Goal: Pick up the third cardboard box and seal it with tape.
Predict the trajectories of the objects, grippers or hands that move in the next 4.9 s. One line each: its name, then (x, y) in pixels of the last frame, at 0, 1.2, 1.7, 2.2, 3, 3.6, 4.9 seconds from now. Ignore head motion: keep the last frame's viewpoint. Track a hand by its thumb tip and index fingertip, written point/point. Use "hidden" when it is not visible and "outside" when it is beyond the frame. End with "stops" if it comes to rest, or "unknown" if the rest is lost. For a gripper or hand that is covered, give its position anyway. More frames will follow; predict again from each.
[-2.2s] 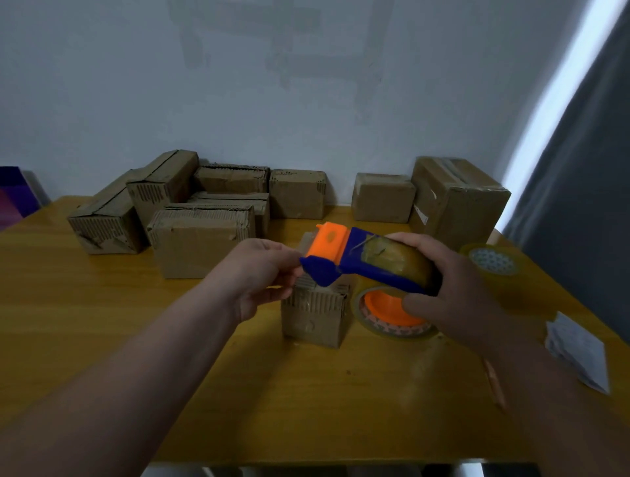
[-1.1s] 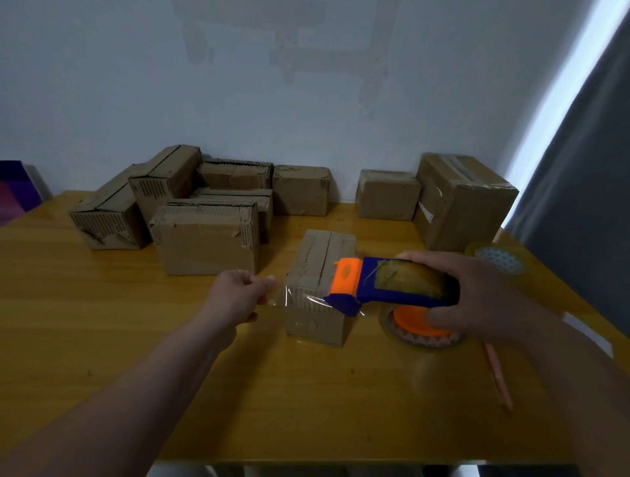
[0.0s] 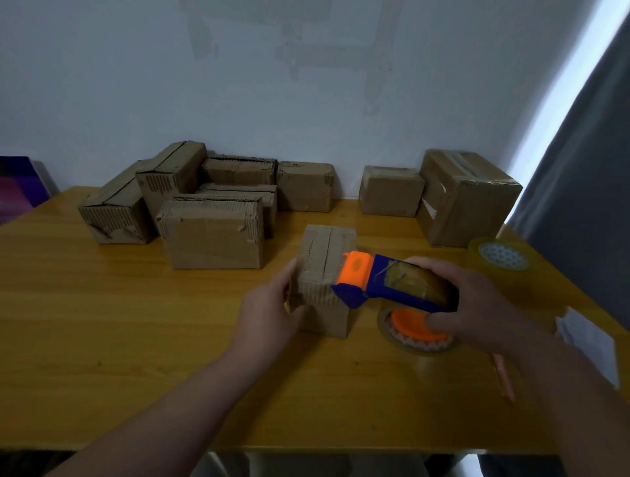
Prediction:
blue and orange tape dispenser: (402, 293) (380, 287) (437, 304) (400, 314) (409, 291) (401, 336) (401, 336)
small cardboard box with white label strips: (323, 280) (311, 281) (332, 283) (328, 281) (321, 283) (291, 305) (304, 314)
left hand: (304, 303)/(300, 246) (301, 312)/(323, 254) (305, 313)/(327, 258) (303, 304)/(328, 256) (302, 290)/(319, 267) (303, 224)/(314, 232) (320, 278)/(332, 276)
right hand: (409, 325)/(400, 257) (389, 314)/(370, 248) (450, 326)/(426, 269) (404, 330)/(380, 274) (396, 292)/(412, 250) (348, 272)/(350, 231) (341, 251)/(347, 290)

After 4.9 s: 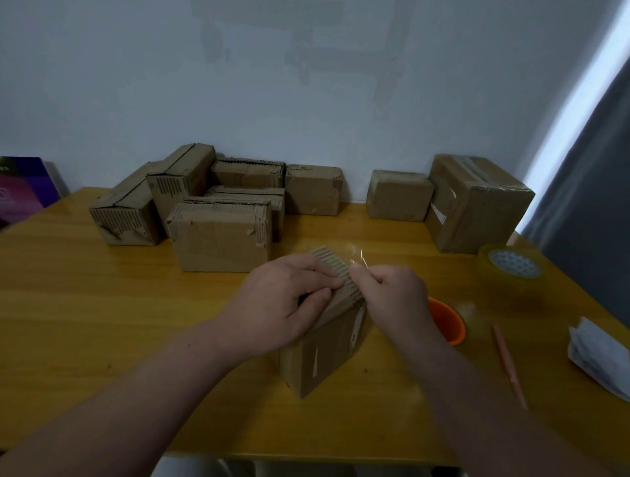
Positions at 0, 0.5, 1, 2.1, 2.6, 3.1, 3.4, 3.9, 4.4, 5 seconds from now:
small cardboard box with white label strips: (320, 325) (317, 324) (311, 320) (318, 324) (318, 320) (318, 324) (319, 327) (319, 336) (325, 350) (333, 239)
left hand: (333, 286)/(344, 284) (332, 283)/(345, 275) (317, 261)/(301, 217) (325, 284)/(337, 256) (331, 286)/(323, 293) (335, 281)/(322, 292) (336, 282)/(324, 292) (337, 284)/(324, 290) (345, 325)/(328, 286) (322, 252)/(316, 174)
right hand: (352, 258)/(358, 297) (385, 241)/(371, 271) (317, 321)/(325, 276) (338, 309)/(369, 232) (331, 334)/(315, 249) (342, 334)/(319, 233) (343, 335)/(314, 238) (348, 354)/(322, 255) (366, 320)/(350, 277) (338, 267)/(344, 161)

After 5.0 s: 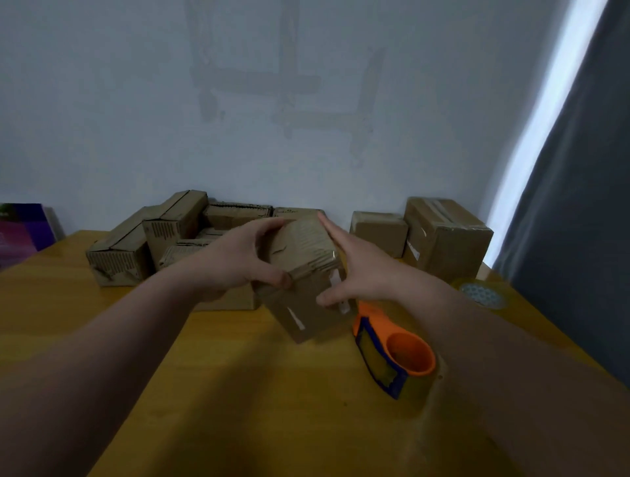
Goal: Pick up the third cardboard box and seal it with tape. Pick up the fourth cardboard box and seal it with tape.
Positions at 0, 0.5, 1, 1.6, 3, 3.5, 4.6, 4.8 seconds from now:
blue and orange tape dispenser: (392, 352) (392, 352) (392, 352) (392, 352) (392, 352) (388, 325) (347, 287) (347, 289)
small cardboard box with white label strips: (305, 278) (342, 227) (358, 237) (361, 236) (373, 245) stops
small cardboard box with black scribbles: (293, 212) (293, 212) (293, 212) (301, 227) (304, 314) (302, 340) stops
left hand: (296, 290)/(294, 221) (285, 224)/(285, 199) (289, 227)/(298, 210) (293, 234)/(298, 211) (307, 326)/(304, 272) (297, 305)/(308, 287) (254, 271)/(264, 278) (275, 264)/(285, 284)
right hand: (313, 303)/(318, 210) (350, 235)/(328, 187) (366, 242)/(347, 219) (368, 243)/(349, 220) (365, 311)/(385, 316) (389, 319)/(387, 298) (345, 308)/(333, 254) (345, 308)/(332, 255)

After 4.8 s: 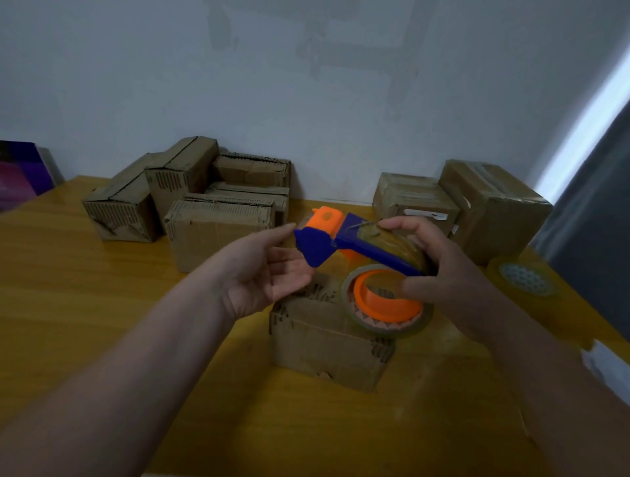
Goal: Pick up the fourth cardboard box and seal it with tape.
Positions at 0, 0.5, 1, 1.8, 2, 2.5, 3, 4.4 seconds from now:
blue and orange tape dispenser: (372, 261) (387, 263) (420, 289) (419, 312) (417, 312) (385, 312) (378, 309) (417, 317)
small cardboard box with black scribbles: (330, 332) (330, 332) (330, 332) (333, 330) (336, 329) (308, 340) (299, 348) (308, 339)
left hand: (301, 231)/(312, 256) (261, 249)/(262, 258) (263, 263)/(264, 276) (283, 304)/(284, 320) (293, 268)/(298, 259) (323, 345)/(316, 253) (329, 344)/(331, 284) (306, 341)/(293, 281)
right hand: (389, 293)/(376, 227) (416, 292)/(375, 229) (451, 319)/(409, 259) (448, 357)/(429, 284) (447, 358)/(431, 285) (411, 362)/(404, 287) (399, 348)/(388, 277) (436, 354)/(439, 287)

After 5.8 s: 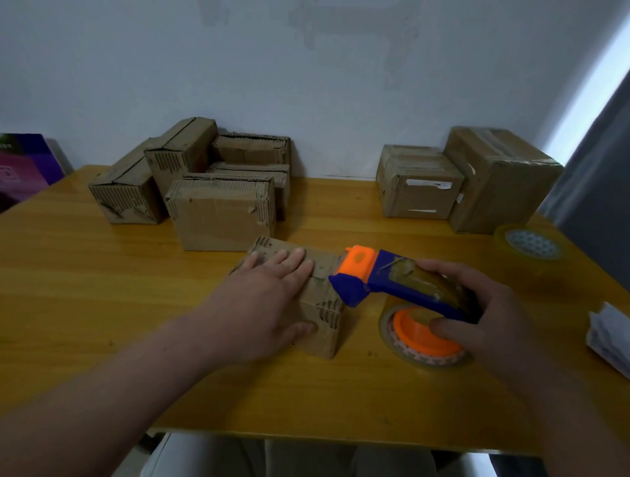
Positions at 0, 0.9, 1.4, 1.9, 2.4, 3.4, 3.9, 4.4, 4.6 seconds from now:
blue and orange tape dispenser: (408, 298) (458, 326) (429, 304) (439, 327) (428, 328) (425, 267) (406, 262) (382, 274) (410, 276)
small cardboard box with black scribbles: (293, 298) (318, 298) (310, 299) (301, 298) (302, 285) (313, 276) (306, 282) stops
left hand: (319, 321)/(321, 245) (342, 329)/(353, 265) (353, 331)/(362, 267) (345, 324)/(360, 263) (298, 312)/(336, 265) (299, 296)/(336, 262) (324, 232)/(337, 263) (292, 260)/(297, 267) (270, 250)/(270, 259)
right hand: (417, 328)/(418, 264) (468, 361)/(452, 294) (427, 309)/(403, 268) (446, 321)/(422, 298) (422, 328)/(418, 284) (442, 298)/(437, 236) (412, 306)/(420, 224) (397, 318)/(391, 227) (425, 323)/(411, 236)

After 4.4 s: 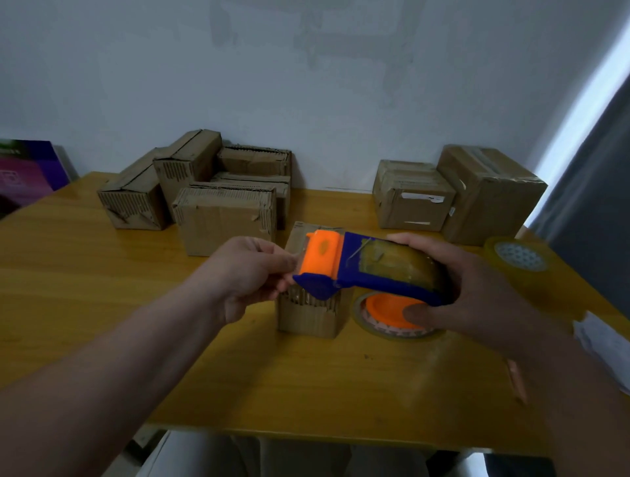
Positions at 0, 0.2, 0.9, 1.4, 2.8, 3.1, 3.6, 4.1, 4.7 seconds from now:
blue and orange tape dispenser: (379, 277) (405, 280) (418, 290) (408, 301) (389, 313) (389, 313) (428, 305) (399, 313) (398, 327)
small cardboard box with black scribbles: (310, 290) (310, 290) (310, 290) (310, 290) (308, 275) (313, 277) (322, 282) (321, 281) (307, 280)
left hand: (295, 264)/(300, 270) (274, 255)/(275, 262) (268, 261)/(268, 277) (273, 270)/(273, 290) (311, 305)/(330, 252) (306, 305)/(330, 259) (303, 302)/(321, 265) (300, 304)/(321, 267) (304, 299)/(326, 262)
right hand: (392, 319)/(388, 234) (418, 323)/(406, 242) (434, 322)/(413, 250) (426, 335)/(406, 267) (403, 344)/(395, 277) (402, 341)/(393, 276) (439, 338)/(425, 262) (402, 323)/(375, 269) (394, 332)/(370, 291)

